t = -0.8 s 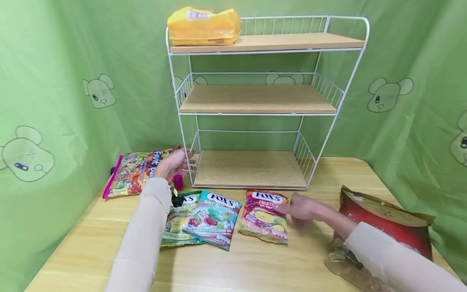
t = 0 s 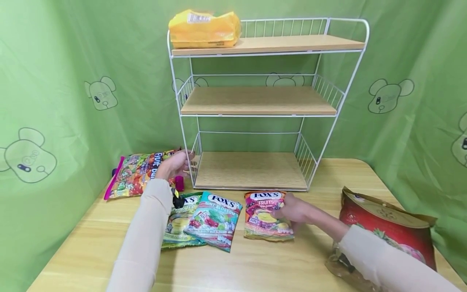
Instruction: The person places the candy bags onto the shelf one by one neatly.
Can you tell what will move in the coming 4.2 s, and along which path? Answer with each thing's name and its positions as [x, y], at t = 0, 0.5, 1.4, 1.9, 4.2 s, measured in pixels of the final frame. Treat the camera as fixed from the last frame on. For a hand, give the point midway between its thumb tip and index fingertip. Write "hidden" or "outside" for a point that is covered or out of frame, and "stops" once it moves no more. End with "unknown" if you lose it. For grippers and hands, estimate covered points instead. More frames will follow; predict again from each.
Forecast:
orange Fox's Fruits candy bag: [268, 216] [270, 214] [270, 210] [268, 197] [285, 35]
right hand: [290, 206] [292, 198] [290, 198] [287, 184] [320, 28]

